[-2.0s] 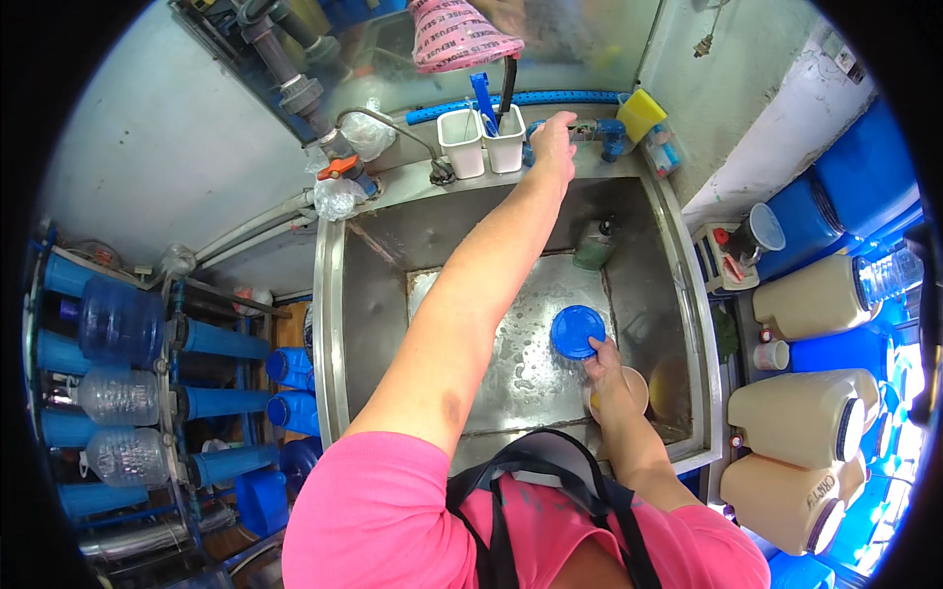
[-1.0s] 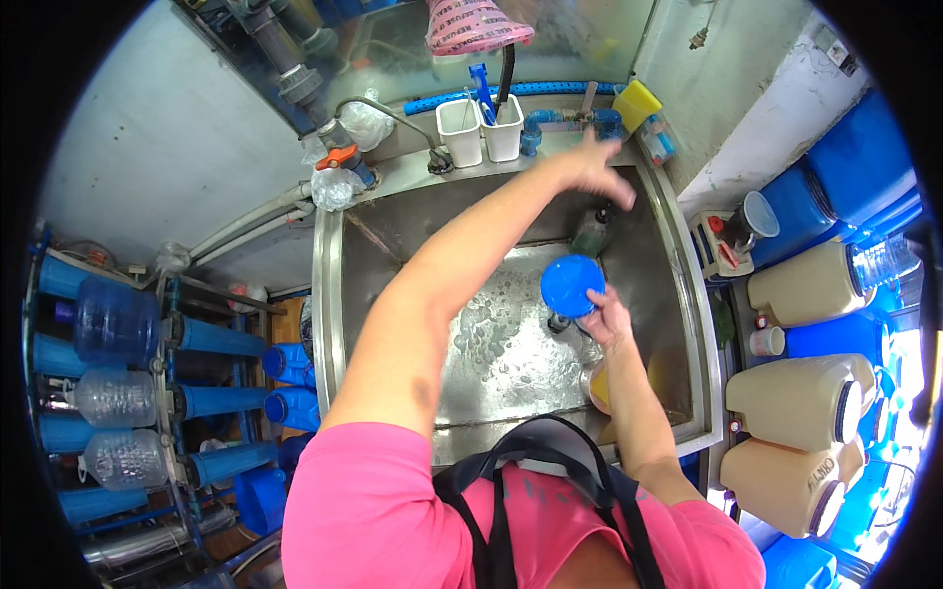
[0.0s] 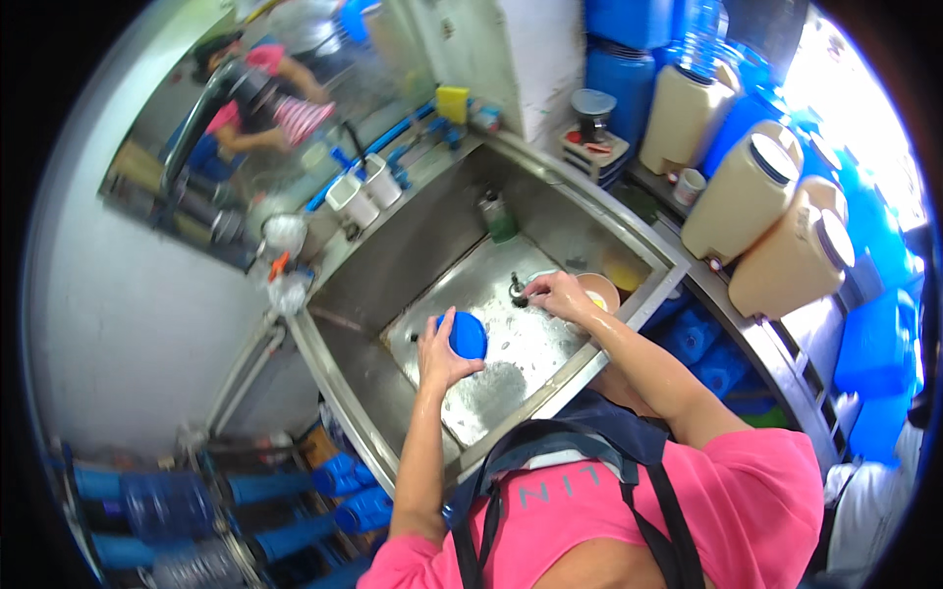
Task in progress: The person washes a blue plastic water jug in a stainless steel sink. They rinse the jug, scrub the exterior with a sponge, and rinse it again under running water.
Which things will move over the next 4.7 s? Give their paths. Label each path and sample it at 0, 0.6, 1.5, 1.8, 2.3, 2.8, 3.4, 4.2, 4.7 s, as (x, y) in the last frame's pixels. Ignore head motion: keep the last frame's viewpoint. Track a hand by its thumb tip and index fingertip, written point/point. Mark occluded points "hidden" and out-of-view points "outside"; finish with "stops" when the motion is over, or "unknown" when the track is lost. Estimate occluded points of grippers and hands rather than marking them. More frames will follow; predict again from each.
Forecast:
bright blue round lid: (466, 336) (702, 365) (814, 350) (825, 349) hidden hidden hidden hidden hidden
blue plastic water jug: hidden hidden hidden hidden (425, 468) (425, 468) (422, 458) (372, 504) (263, 562)
dark blue jug lid with seal: hidden hidden hidden hidden hidden (362, 528) (381, 479) (315, 514) (187, 557)
small plastic cap seal: hidden hidden hidden hidden hidden hidden hidden (422, 525) outside
left hand: (480, 366)/(451, 309) (602, 369)/(599, 314) unknown
right hand: (531, 305)/(527, 299) (690, 372)/(687, 356) (808, 361)/(811, 353) (772, 357)/(791, 343) (566, 488)/(539, 502) (380, 498)/(365, 483) (398, 499)/(382, 490) (390, 496)/(356, 483) (346, 511)/(310, 471)

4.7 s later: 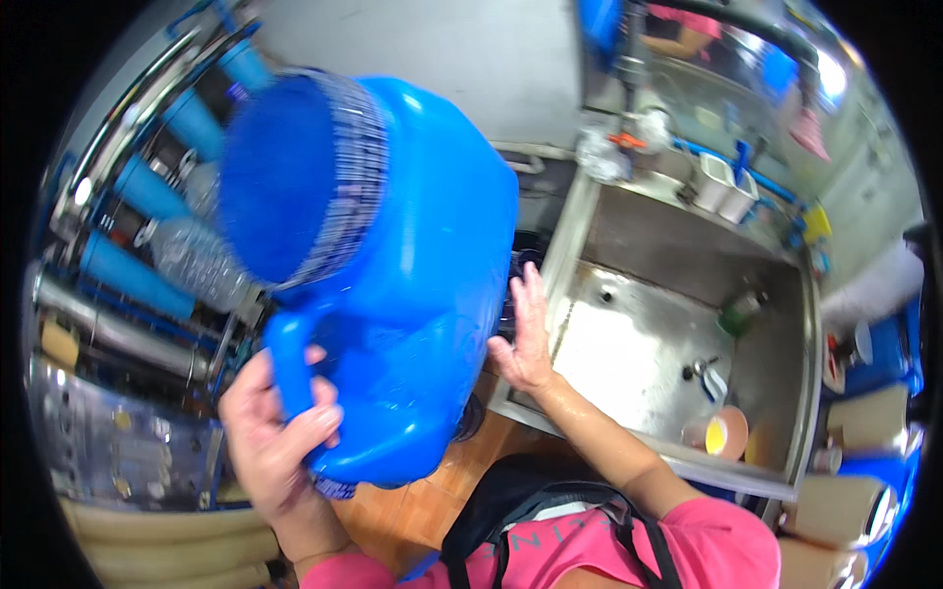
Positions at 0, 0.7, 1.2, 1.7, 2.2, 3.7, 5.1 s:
blue plastic water jug: (380, 280) (686, 324) (684, 320) (672, 319) (657, 316) (680, 316) (664, 338)
dark blue jug lid with seal: (299, 177) (714, 263) (706, 266) (719, 286) (716, 284) (712, 269) (705, 299)
small plastic cap seal: (334, 484) (631, 380) hidden hidden hidden hidden hidden
left hand: (333, 408)/(310, 352) (675, 332)/(673, 321) (674, 353)/(685, 328) (637, 332)/(652, 315) (613, 292)/(599, 296) (675, 325)/(671, 292) (659, 341)/(667, 308)
right hand: (487, 340)/(515, 280) (733, 331)/(748, 311) (680, 262)/(700, 236) (694, 279)/(709, 259) (695, 269)/(715, 258) (687, 258)/(710, 243) (690, 288)/(701, 271)

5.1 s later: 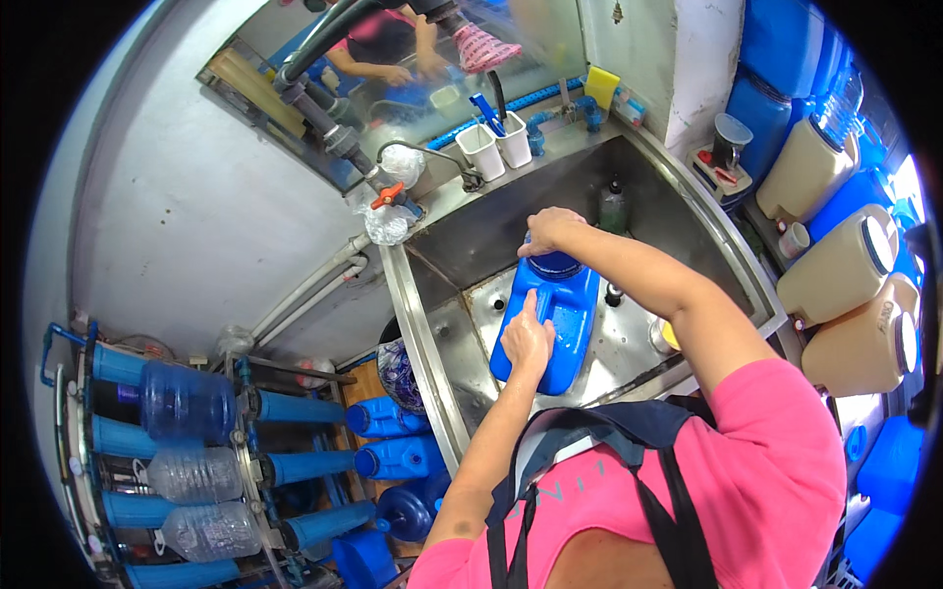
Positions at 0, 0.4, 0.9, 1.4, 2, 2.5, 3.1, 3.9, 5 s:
blue plastic water jug: (548, 317) (554, 306) (557, 300) stops
dark blue jug lid with seal: (554, 253) (561, 242) (565, 232) (566, 232) (568, 229) (573, 236) (576, 210) (489, 287) (570, 142)
left hand: (546, 324)/(530, 292) (554, 312)/(536, 280) (560, 305)/(543, 278) (559, 307)/(537, 282) (556, 307)/(538, 280) (538, 325)/(514, 293) (495, 336)/(491, 349) (480, 352)/(503, 367) (529, 328)/(513, 318)
right hand: (534, 258)/(534, 232) (542, 250)/(539, 223) (542, 256)/(533, 235) (532, 248)/(528, 226) (555, 260)/(541, 209) (578, 272)/(537, 228) (577, 227)/(534, 205) (503, 265)/(497, 249) (590, 180)/(592, 173)

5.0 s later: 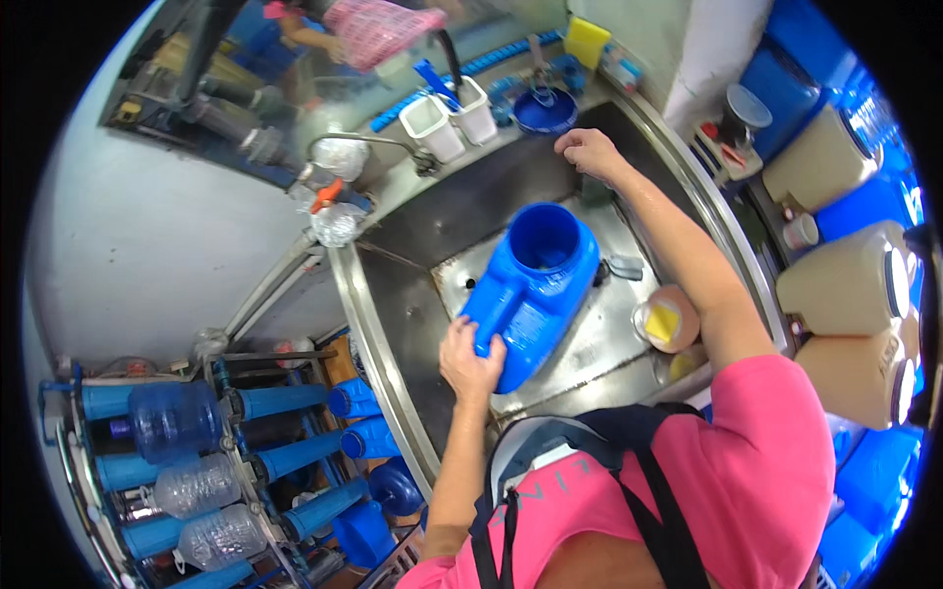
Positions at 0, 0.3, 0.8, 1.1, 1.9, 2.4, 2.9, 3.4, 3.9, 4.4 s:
blue plastic water jug: (530, 294) (526, 282) (526, 279) (523, 279) (516, 283) (516, 283) (535, 253) (518, 265) (513, 271) (521, 272)
yellow and green sponge: (662, 322) (655, 322) (664, 327) (617, 198) (602, 176) (611, 187) (640, 208) (650, 243) (596, 277) (495, 255)
left hand: (494, 335)/(475, 323) (489, 316)/(468, 304) (484, 315)/(466, 305) (485, 316)/(467, 306) (415, 257)/(401, 254) (361, 186)/(350, 185) (537, 192)/(523, 222) (501, 228)/(508, 269) (351, 172)/(347, 182) (456, 282)/(473, 275)
right hand: (569, 152)/(571, 142) (669, 329)/(663, 325) (676, 332)/(666, 328) (612, 188)/(613, 188) (611, 145)/(605, 160) (617, 170)/(607, 175) (650, 185)/(634, 191) (658, 218)/(639, 225) (615, 257)/(594, 248) (520, 276)/(484, 264)

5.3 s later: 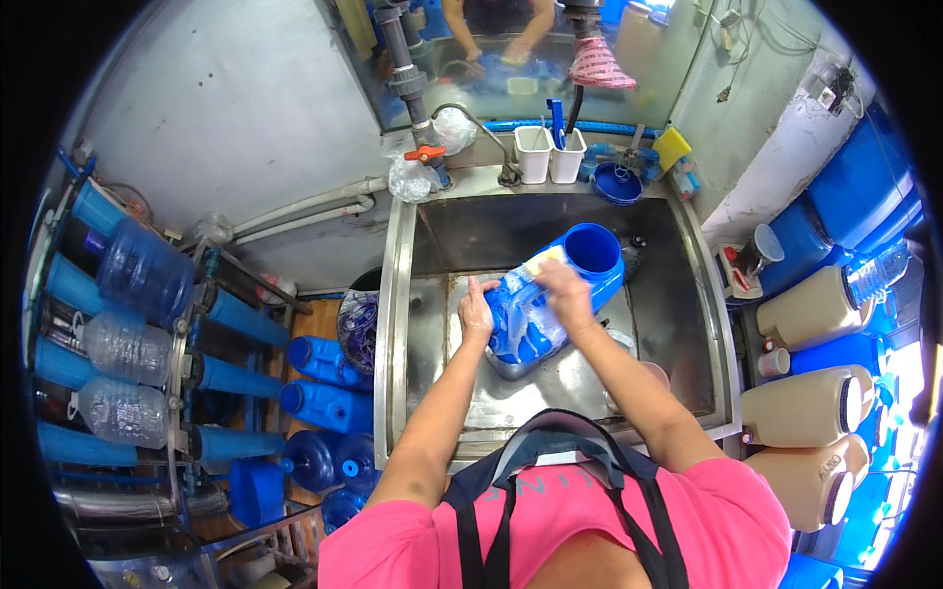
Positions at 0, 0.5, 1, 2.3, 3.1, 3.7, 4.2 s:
blue plastic water jug: (550, 299) (549, 299) (550, 297) (530, 314) (527, 326) (527, 313) (531, 331)
yellow and green sponge: (545, 265) (546, 323) (550, 320) (619, 295) (570, 258) (581, 300) (542, 286)
left hand: (469, 276)/(496, 286) (527, 296)/(504, 284) (533, 311)/(501, 264) (513, 306)/(520, 287) (502, 313)/(510, 298) (520, 309)/(519, 295) (510, 316)/(516, 303)
right hand: (550, 292)/(536, 282) (561, 345)/(542, 331) (558, 395)/(537, 334) (623, 290)/(615, 276) (574, 258)/(557, 222) (581, 304)/(574, 278) (551, 291)/(504, 273)

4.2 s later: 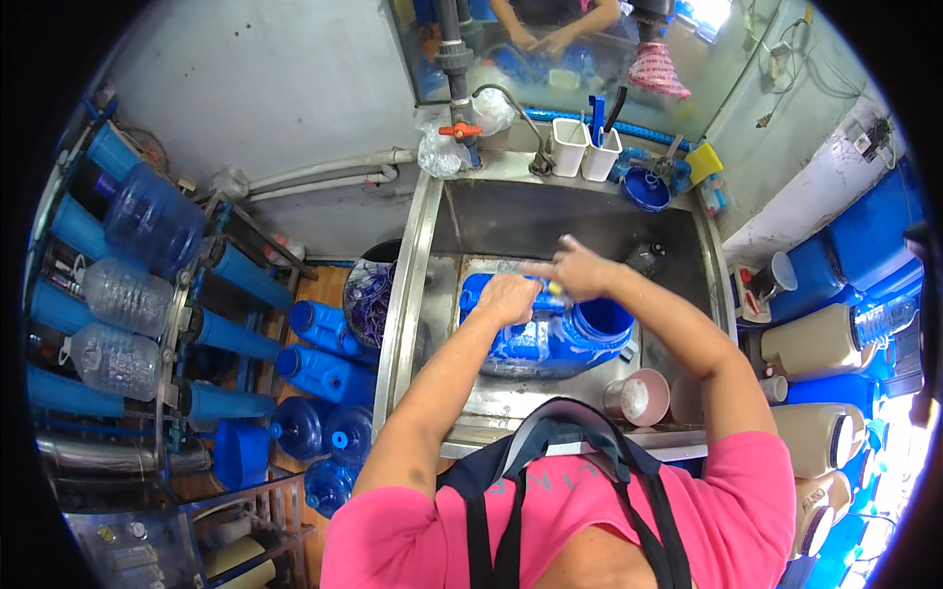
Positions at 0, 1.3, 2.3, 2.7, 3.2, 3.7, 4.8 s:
blue plastic water jug: (545, 322) (522, 291) (511, 315) (514, 309) (519, 307) (519, 306) (532, 323)
yellow and green sponge: (560, 280) (584, 328) (554, 263) (496, 320) (507, 275) (483, 354) (582, 268)
left hand: (525, 305)/(532, 292) (546, 281)/(531, 276) (453, 323)/(446, 322) (450, 314)/(436, 305) (454, 318)/(447, 284) (456, 312)/(446, 283) (470, 367)/(461, 365)
right hand: (569, 286)/(525, 261) (598, 334)/(585, 321) (547, 259)/(543, 255) (486, 338)/(480, 325) (503, 290)/(498, 274) (477, 377)/(469, 363) (569, 268)/(560, 259)

